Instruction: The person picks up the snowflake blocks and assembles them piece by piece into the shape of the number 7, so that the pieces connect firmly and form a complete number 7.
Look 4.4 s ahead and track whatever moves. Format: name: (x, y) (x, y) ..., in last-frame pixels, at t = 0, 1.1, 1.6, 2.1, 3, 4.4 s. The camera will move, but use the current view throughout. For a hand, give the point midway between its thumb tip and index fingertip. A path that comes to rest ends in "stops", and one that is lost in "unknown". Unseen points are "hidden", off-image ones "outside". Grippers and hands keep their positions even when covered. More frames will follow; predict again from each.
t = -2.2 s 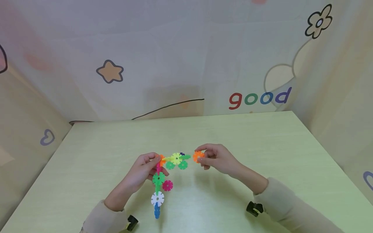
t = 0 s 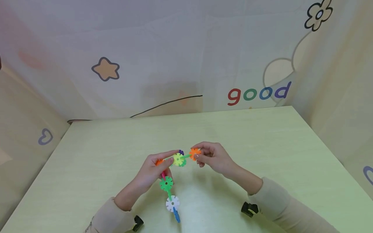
multicolored snowflake block chain: (163, 170) (164, 170) (167, 169) (164, 174) (148, 172) (152, 171)
orange snowflake block: (195, 154) (194, 153) (195, 151) (192, 154) (175, 153) (183, 155)
green snowflake block: (182, 163) (182, 163) (182, 163) (182, 163) (182, 163) (193, 154)
left hand: (180, 153) (180, 153) (179, 151) (179, 155) (163, 155) (169, 159)
right hand: (194, 151) (193, 149) (196, 148) (193, 151) (185, 158) (193, 151)

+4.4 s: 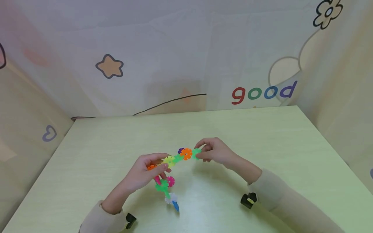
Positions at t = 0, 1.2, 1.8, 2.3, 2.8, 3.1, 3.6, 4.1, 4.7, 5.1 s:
multicolored snowflake block chain: (156, 170) (171, 169) (176, 168) (176, 168) (176, 168) (174, 169) (169, 175) (158, 173) (155, 176) (154, 177)
orange snowflake block: (186, 154) (193, 153) (193, 154) (193, 153) (192, 152) (193, 149) (189, 150) (175, 148) (169, 151) (167, 152)
green snowflake block: (197, 153) (200, 148) (201, 147) (201, 147) (199, 146) (200, 144) (197, 144) (182, 140) (174, 143) (173, 144)
left hand: (173, 158) (186, 159) (188, 159) (188, 158) (188, 159) (187, 154) (185, 156) (173, 154) (167, 157) (166, 158)
right hand: (196, 150) (202, 143) (202, 143) (202, 142) (201, 143) (200, 139) (200, 136) (198, 139) (185, 146) (183, 148)

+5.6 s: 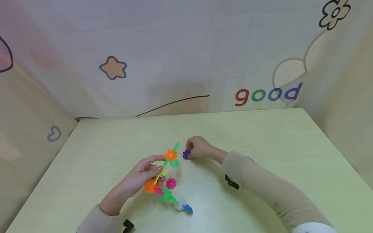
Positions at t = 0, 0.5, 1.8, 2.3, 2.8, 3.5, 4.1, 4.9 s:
multicolored snowflake block chain: (157, 180) (160, 181) (169, 179) (167, 175) (166, 173) (166, 168) stops
orange snowflake block: (171, 155) (174, 156) (181, 156) (181, 159) (183, 162) stops
green snowflake block: (176, 147) (180, 148) (187, 147) (189, 153) (191, 157) stops
purple snowflake block: (186, 155) (191, 150) (199, 144) (199, 145) (200, 152) (200, 154) (201, 158) (199, 159)
left hand: (169, 161) (173, 161) (185, 155) (183, 155) (184, 159) stops
right hand: (190, 152) (193, 146) (200, 141) (201, 142) (201, 149) (202, 151) (202, 155) (200, 156)

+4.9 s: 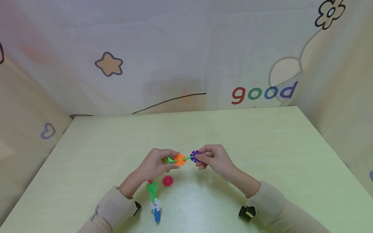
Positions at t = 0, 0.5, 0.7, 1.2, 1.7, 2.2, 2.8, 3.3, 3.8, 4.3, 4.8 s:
multicolored snowflake block chain: (163, 163) (162, 165) (161, 165) (159, 165) (148, 164) (141, 164) (132, 163) (127, 162) (136, 162) (144, 164) (150, 166)
orange snowflake block: (180, 160) (179, 163) (178, 163) (172, 162) (162, 159) (155, 159) (145, 157) (140, 156) (149, 157) (157, 159) (163, 160)
green snowflake block: (189, 158) (187, 160) (186, 161) (180, 159) (169, 156) (163, 156) (152, 155) (147, 153) (156, 155) (165, 157) (171, 158)
purple snowflake block: (196, 157) (195, 159) (194, 159) (188, 157) (176, 154) (170, 154) (159, 151) (154, 150) (163, 153) (172, 155) (178, 156)
green snowflake block: hidden hidden hidden hidden (171, 161) (171, 161) (171, 161) (171, 160) (178, 159) (186, 154) (189, 151)
left hand: (183, 159) (182, 161) (181, 161) (178, 161) (168, 158) (163, 157) (153, 155) (149, 154) (156, 156) (164, 157) (170, 158)
right hand: (197, 154) (198, 154) (198, 155) (196, 152) (186, 156) (177, 155) (174, 158) (173, 158) (181, 157) (188, 154) (190, 151)

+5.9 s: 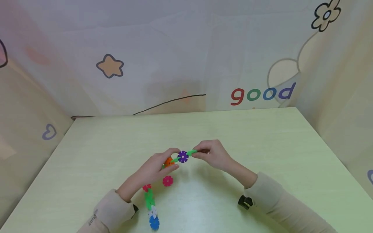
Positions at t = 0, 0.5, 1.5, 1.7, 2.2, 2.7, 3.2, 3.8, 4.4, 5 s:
multicolored snowflake block chain: (160, 170) (160, 172) (159, 172) (155, 172) (138, 177) (133, 176) (132, 175) (134, 175) (140, 178) (144, 181)
orange snowflake block: (169, 162) (169, 162) (169, 161) (165, 161) (151, 163) (145, 163) (145, 163) (147, 164) (154, 168) (160, 170)
green snowflake block: (176, 160) (176, 162) (176, 161) (172, 160) (157, 156) (149, 154) (149, 153) (152, 155) (161, 160) (167, 165)
purple snowflake block: (183, 157) (184, 159) (183, 160) (179, 159) (162, 153) (154, 149) (153, 150) (156, 151) (166, 158) (173, 163)
green snowflake block: (192, 152) (193, 155) (191, 157) (187, 156) (169, 148) (160, 144) (159, 144) (162, 146) (173, 153) (181, 159)
pink snowflake block: (168, 181) (168, 181) (168, 181) (168, 181) (168, 181) (168, 181) (167, 181) (173, 177) (188, 166) (198, 160)
left hand: (183, 157) (184, 157) (185, 159) (181, 158) (166, 153) (158, 151) (158, 150) (160, 151) (169, 157) (176, 162)
right hand: (193, 152) (193, 155) (193, 157) (193, 157) (187, 165) (174, 172) (170, 176) (177, 175) (189, 165) (198, 158)

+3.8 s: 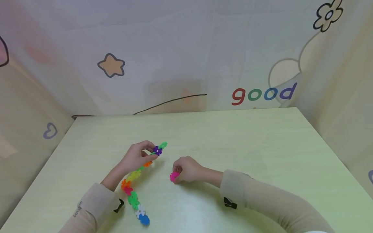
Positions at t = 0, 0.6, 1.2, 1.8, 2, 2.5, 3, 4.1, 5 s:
multicolored snowflake block chain: (135, 175) (141, 178) (145, 180) (148, 181) (149, 181) (149, 179) (151, 179) (153, 176) (163, 168)
orange snowflake block: (148, 163) (155, 167) (161, 169) (164, 169) (165, 169) (167, 166) (167, 165) (170, 171) (178, 169)
green snowflake block: (153, 154) (162, 160) (168, 164) (172, 165) (173, 166) (173, 165) (174, 165) (176, 169) (186, 167)
purple snowflake block: (157, 151) (167, 157) (174, 162) (178, 164) (179, 165) (179, 164) (181, 164) (183, 167) (193, 169)
green snowflake block: (163, 146) (174, 152) (182, 159) (186, 162) (187, 162) (187, 162) (188, 162) (190, 165) (199, 167)
pink snowflake block: (174, 177) (189, 166) (199, 160) (197, 159) (196, 160) (194, 160) (196, 159) (197, 164) (208, 170)
left hand: (161, 151) (170, 157) (177, 161) (181, 164) (181, 164) (182, 164) (183, 163) (146, 168) (159, 159)
right hand: (178, 174) (190, 165) (199, 158) (196, 155) (195, 156) (193, 156) (195, 156) (198, 161) (199, 165)

